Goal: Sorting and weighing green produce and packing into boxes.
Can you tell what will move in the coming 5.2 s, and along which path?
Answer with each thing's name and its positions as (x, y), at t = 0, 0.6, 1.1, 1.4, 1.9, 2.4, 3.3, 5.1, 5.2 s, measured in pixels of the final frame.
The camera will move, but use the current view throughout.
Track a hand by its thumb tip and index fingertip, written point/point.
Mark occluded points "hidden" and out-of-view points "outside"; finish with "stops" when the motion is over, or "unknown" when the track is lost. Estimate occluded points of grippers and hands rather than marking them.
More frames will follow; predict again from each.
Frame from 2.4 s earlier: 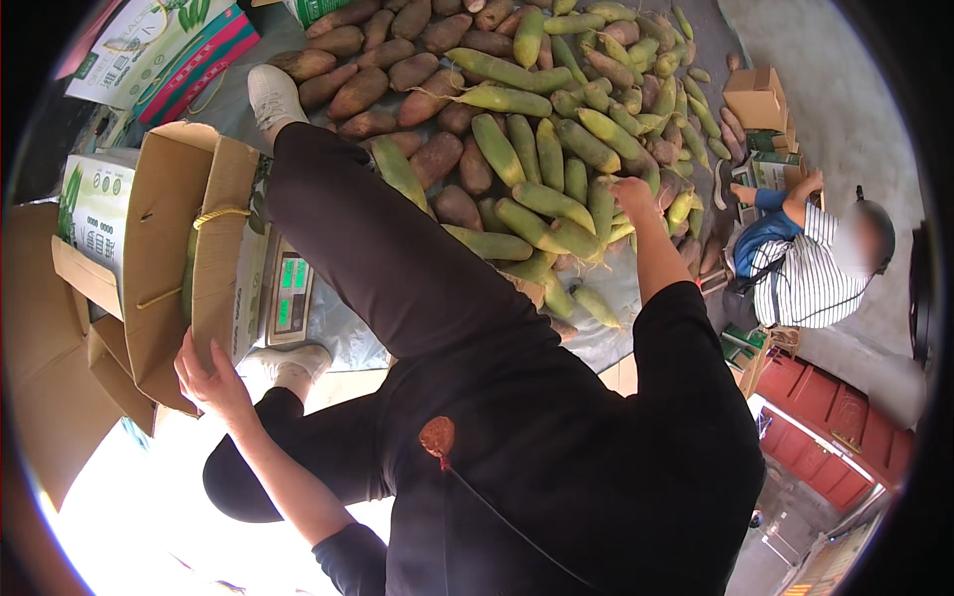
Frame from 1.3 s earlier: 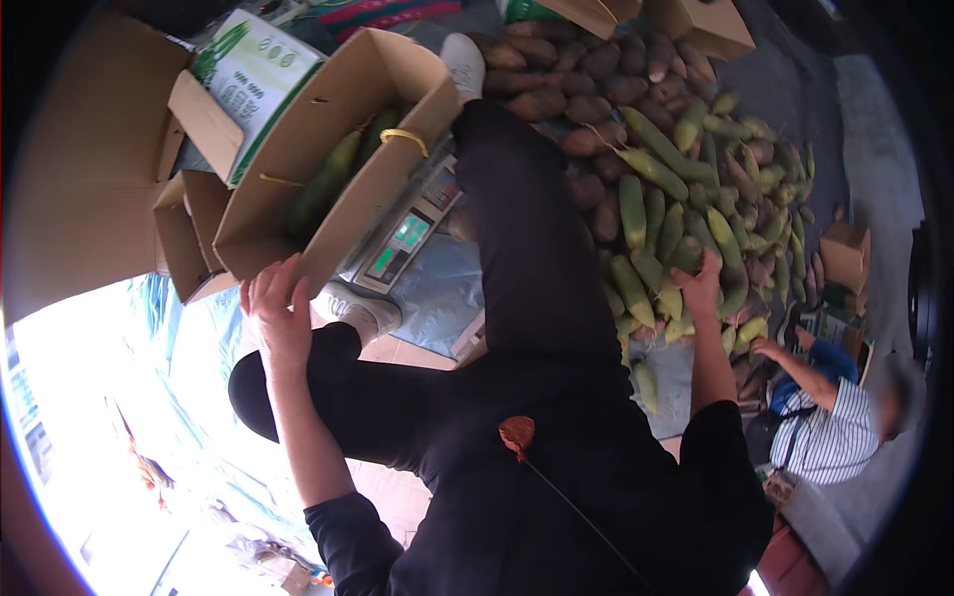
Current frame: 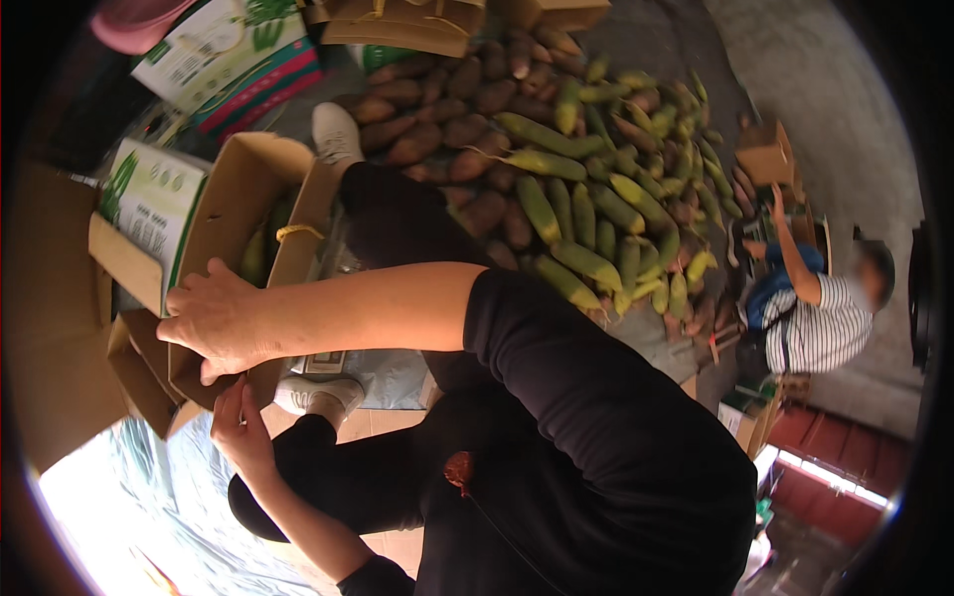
cardboard gift box with yellow rope handles: (253, 253) (253, 274) (250, 270) (252, 271) (247, 275) (251, 283) (252, 276) (215, 439) (228, 469)
plump green radish: (586, 264) (586, 264) (586, 264) (563, 284) (532, 141) (239, 205) (261, 258) hidden hidden
left hand: (246, 388)/(244, 376) (233, 380)/(231, 370) (231, 379)/(229, 370) (235, 375)/(233, 365) (242, 371)/(240, 362) (244, 374)/(240, 364) (239, 373)/(235, 361) (231, 465)/(219, 461) (248, 492)/(237, 490)
right hand: (213, 374)/(179, 335) (587, 209)/(594, 197) (572, 260)/(567, 239) (568, 264)/(573, 233) (547, 133)/(572, 98) (275, 108)/(300, 50) (524, 272)/(524, 271) (541, 242)/(536, 254) (581, 242)/(576, 254)

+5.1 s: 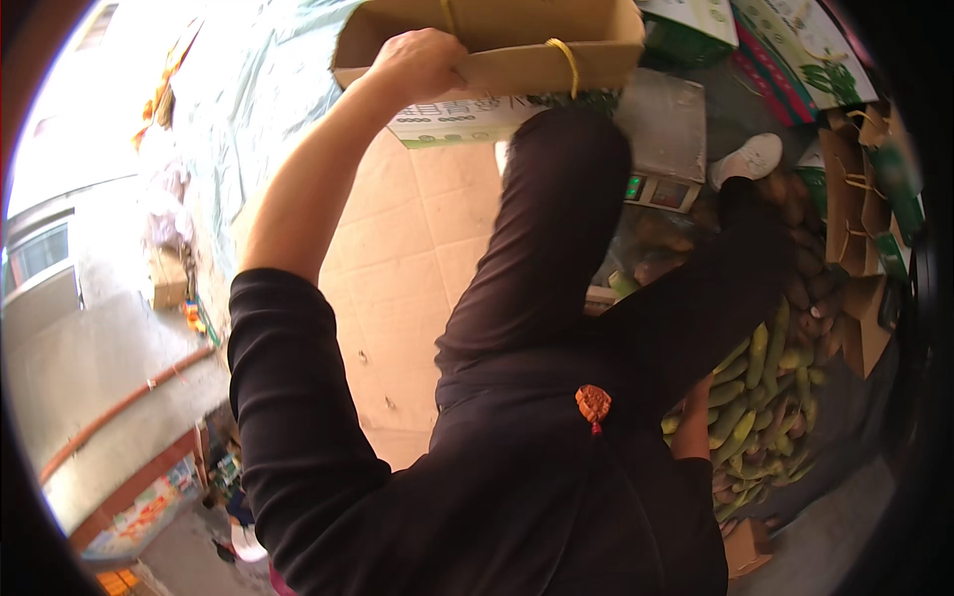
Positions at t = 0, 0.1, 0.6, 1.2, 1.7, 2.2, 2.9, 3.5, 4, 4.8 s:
cardboard gift box with yellow rope handles: (492, 63) (445, 81) (331, 341) hidden hidden hidden hidden hidden hidden hidden
left hand: (463, 85)/(455, 69) (421, 109)/(413, 94) (328, 349)/(316, 349) (330, 352)/(329, 352) (495, 51)/(495, 39) (652, 122)/(654, 111) (632, 114)/(639, 106) (627, 104)/(631, 96) (713, 90)/(747, 73) (616, 98)/(679, 49)
right hand: (694, 361)/(680, 358) (696, 397)/(682, 394) (697, 336)/(684, 334) (671, 317)/(664, 314) (720, 314)/(724, 315) (874, 196)/(898, 205) unknown

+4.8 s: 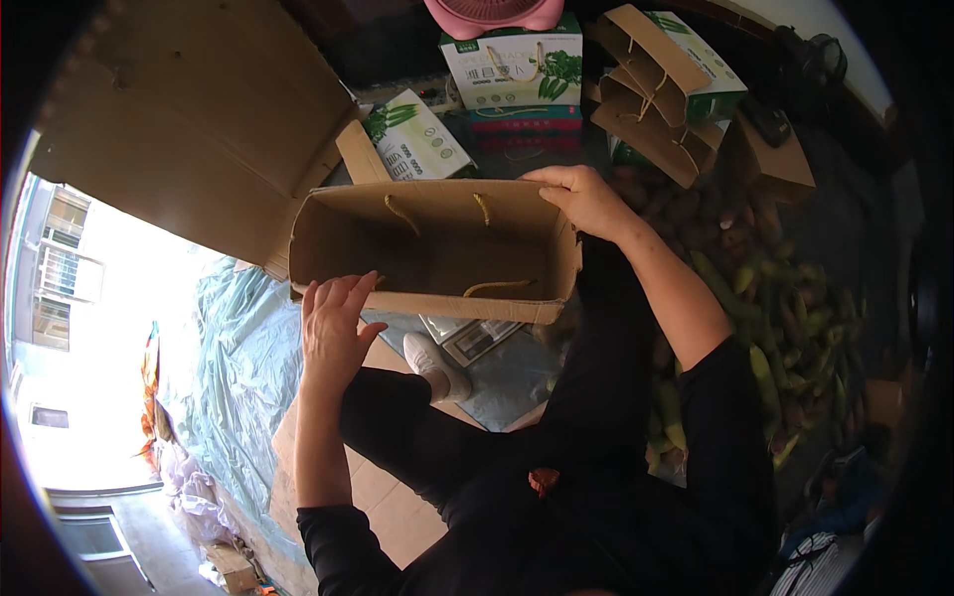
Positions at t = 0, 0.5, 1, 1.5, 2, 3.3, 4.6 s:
cardboard gift box with yellow rope handles: (435, 250) (463, 262) (464, 269) (466, 264) stops
green radish: hidden hidden (744, 431) (725, 420) (726, 418) hidden hidden
left hand: (378, 322)/(373, 273) (425, 325)/(427, 318) (431, 308)/(426, 301) (427, 310)/(424, 300) (440, 314)/(438, 305) (440, 304)/(434, 295) (430, 307)/(427, 297)
right hand: (539, 192)/(523, 183) (626, 217)/(622, 203) (684, 403)/(685, 399) (712, 426)/(739, 422) (715, 425)/(738, 413) (476, 211)/(484, 199) (667, 369)/(689, 371)

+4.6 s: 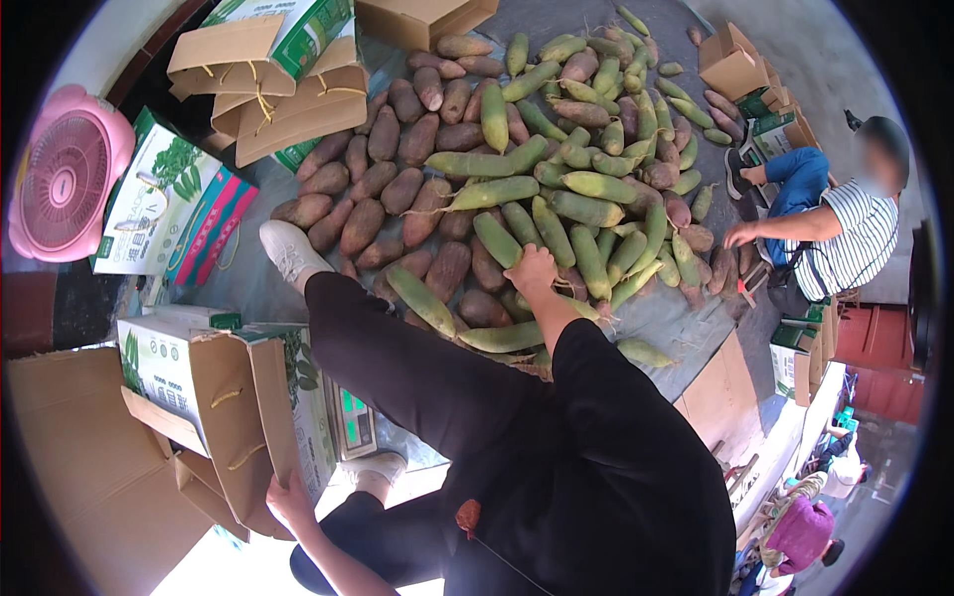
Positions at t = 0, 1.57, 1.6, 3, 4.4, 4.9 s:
cardboard gift box with yellow rope handles: (261, 425) (261, 425) (261, 428) (264, 426) (258, 415) (262, 444)
plump green radish: (499, 241) (264, 454) (266, 456) (278, 434) hidden hidden
plump green radish: (574, 308) (574, 308) (574, 308) (540, 297) (247, 437) hidden
right hand: (508, 275)/(529, 253) (263, 432)/(259, 428) (266, 432)/(263, 428) (549, 308)/(542, 276) (240, 481)/(229, 473) (222, 410)/(203, 386)

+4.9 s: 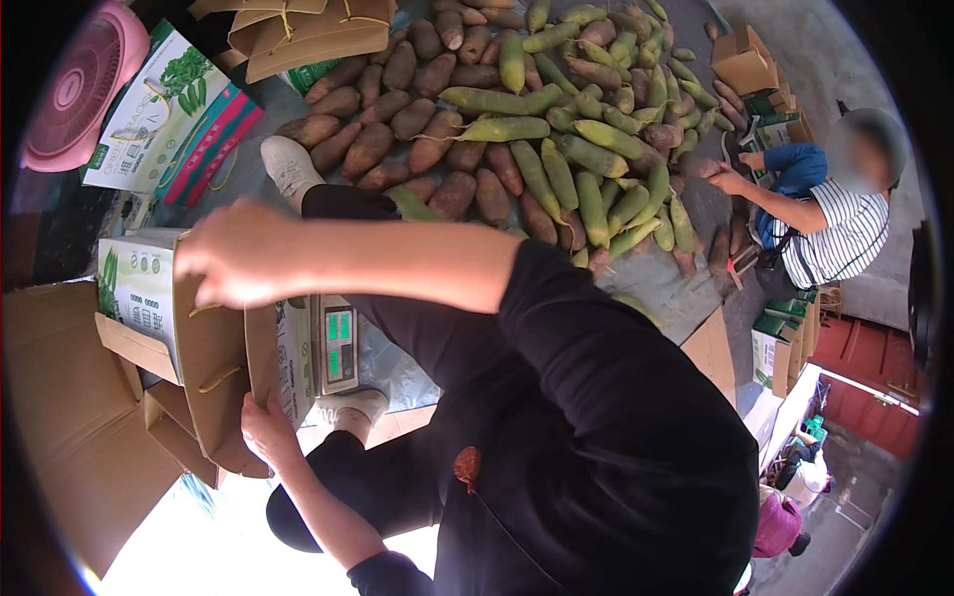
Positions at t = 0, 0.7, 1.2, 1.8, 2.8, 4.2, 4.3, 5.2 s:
cardboard gift box with yellow rope handles: (241, 365) (244, 348) (238, 349) (240, 340) (240, 349) (239, 339) (239, 339) (242, 373)
green radish: (559, 174) (557, 167) (557, 169) (458, 133) hidden (267, 341) (267, 341) hidden
green radish with long root: (505, 130) (505, 130) (505, 130) (505, 130) (505, 130) (495, 142) (489, 138) (181, 371)
left hand: (268, 395)/(255, 397) (268, 402)/(260, 403) (277, 403)/(269, 404) stops
right hand: (206, 301)/(189, 274) (550, 176)/(572, 165) (552, 179)/(573, 167) (479, 162)/(472, 125) (267, 221)/(248, 198) (507, 147)/(491, 125) (504, 150)/(488, 125) (183, 355)/(168, 349)

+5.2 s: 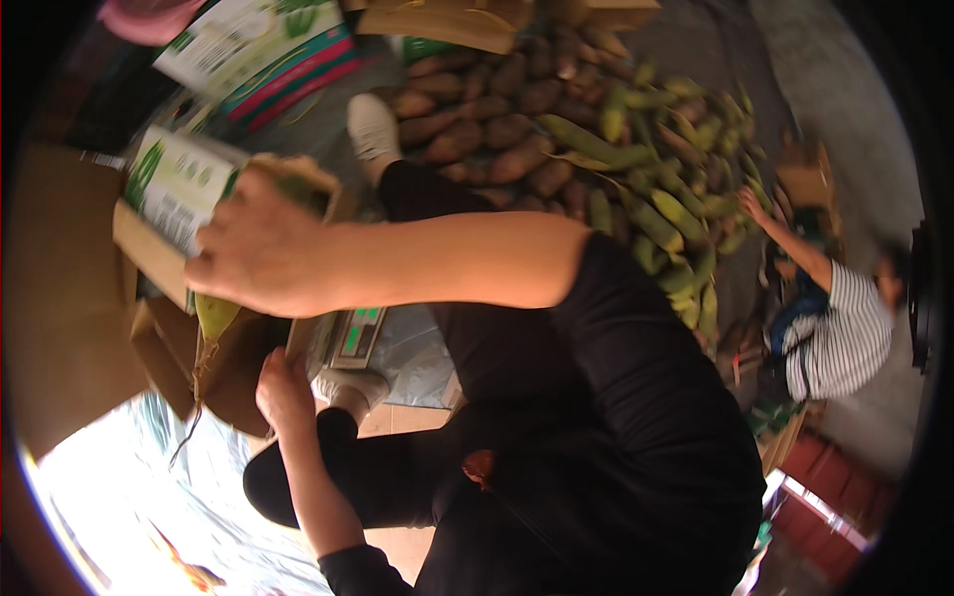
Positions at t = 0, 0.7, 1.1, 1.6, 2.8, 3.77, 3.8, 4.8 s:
cardboard gift box with yellow rope handles: (265, 320) (269, 292) (264, 293) (260, 287) (268, 298) (269, 301) (275, 297) (266, 290)
slender green radish: (601, 213) (601, 213) (601, 213) (607, 231) (605, 226) (517, 115) (493, 106) hidden
left hand: (300, 358)/(288, 358) (286, 355)/(273, 347) (281, 356)/(267, 345) (276, 357)/(260, 345) (282, 359)/(269, 352) (295, 361)/(283, 361) (296, 358)/(283, 359) (286, 354)/(271, 346)
right hand: (227, 286)/(210, 272) (572, 246)/(573, 240) (605, 303)/(607, 298) (608, 288)/(611, 279) (613, 280)/(611, 276) (575, 133)/(581, 122) (561, 124)/(567, 110) (580, 284)/(577, 286)

